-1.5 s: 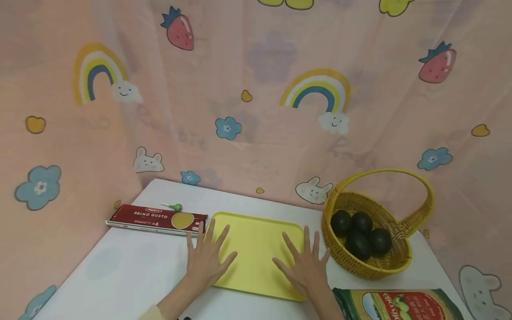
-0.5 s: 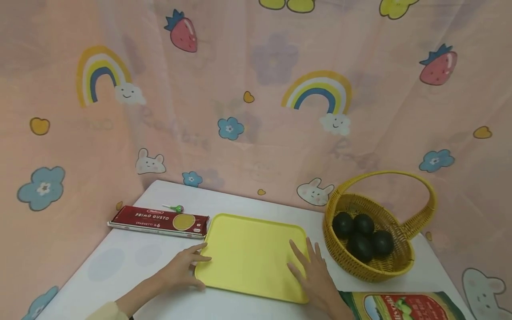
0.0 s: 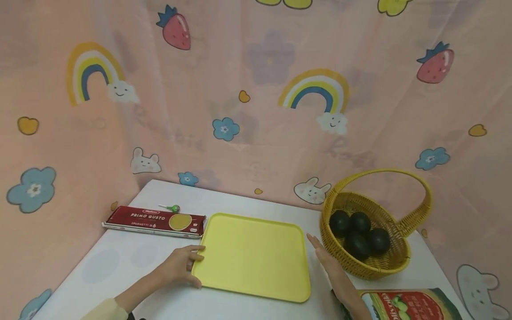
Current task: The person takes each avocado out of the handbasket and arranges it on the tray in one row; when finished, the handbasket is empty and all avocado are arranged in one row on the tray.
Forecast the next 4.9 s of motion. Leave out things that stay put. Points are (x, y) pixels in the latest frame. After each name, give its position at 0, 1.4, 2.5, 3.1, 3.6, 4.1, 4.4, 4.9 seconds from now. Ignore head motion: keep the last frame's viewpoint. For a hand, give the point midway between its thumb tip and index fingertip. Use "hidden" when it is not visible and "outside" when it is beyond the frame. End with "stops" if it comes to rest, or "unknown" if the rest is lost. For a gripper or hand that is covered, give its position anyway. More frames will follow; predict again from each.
right hand: (317, 238) (379, 239) (366, 238) (353, 236) (355, 235) (358, 233) (362, 232) (371, 228)

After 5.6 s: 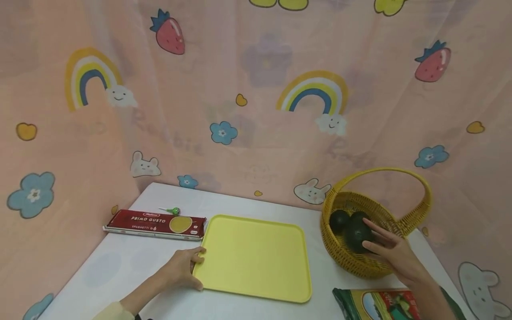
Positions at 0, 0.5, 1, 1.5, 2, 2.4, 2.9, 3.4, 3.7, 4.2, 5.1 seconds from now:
dark green avocado: (358, 235) (335, 236) (306, 240) (289, 244) (278, 236) (271, 233) (262, 230) (256, 228) (251, 228) (243, 223) (233, 221)
right hand: (369, 229) (347, 231) (318, 236) (298, 238) (287, 232) (280, 230) (271, 226) (266, 225) (260, 225) (253, 219) (243, 218)

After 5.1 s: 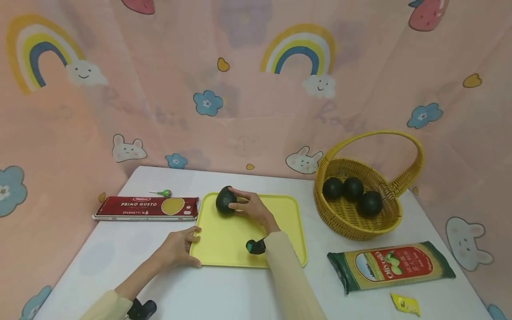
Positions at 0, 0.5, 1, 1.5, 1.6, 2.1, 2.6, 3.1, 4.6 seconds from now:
dark green avocado: (226, 201) (223, 201) (220, 200) (215, 199) (214, 199) (210, 197) stops
right hand: (237, 197) (234, 196) (231, 195) (226, 194) (226, 193) (221, 192) (229, 190) (255, 188) (349, 184)

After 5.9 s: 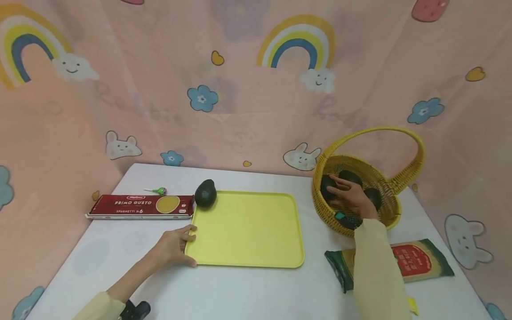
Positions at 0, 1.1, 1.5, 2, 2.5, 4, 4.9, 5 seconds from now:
dark green avocado: (330, 188) (337, 196) (339, 196) (344, 192) (335, 195) (282, 201) (271, 199) (268, 199)
right hand: (336, 182) (347, 189) (351, 191) (356, 189) (347, 193) (295, 200) (283, 197) (281, 196)

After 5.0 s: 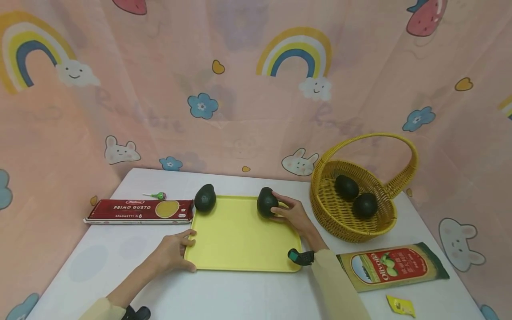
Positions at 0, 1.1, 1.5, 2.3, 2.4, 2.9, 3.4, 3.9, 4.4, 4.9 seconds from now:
dark green avocado: (267, 203) (251, 201) (244, 200) (230, 200) stops
right hand: (279, 200) (261, 198) (255, 198) (240, 196) (239, 196) (237, 196) (237, 195) (243, 196) (255, 195) (266, 199)

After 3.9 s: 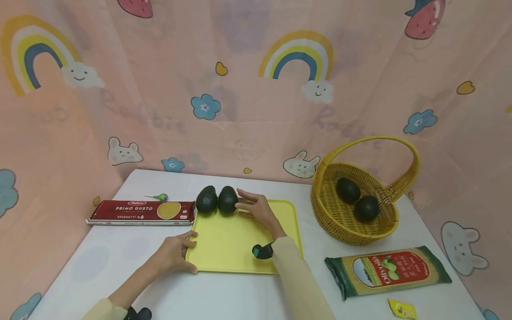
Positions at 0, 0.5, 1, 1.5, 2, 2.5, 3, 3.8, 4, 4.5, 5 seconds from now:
right hand: (245, 197) (256, 197) (267, 201) (288, 199) (311, 197) (336, 195) (362, 197) (368, 197) (370, 196) stops

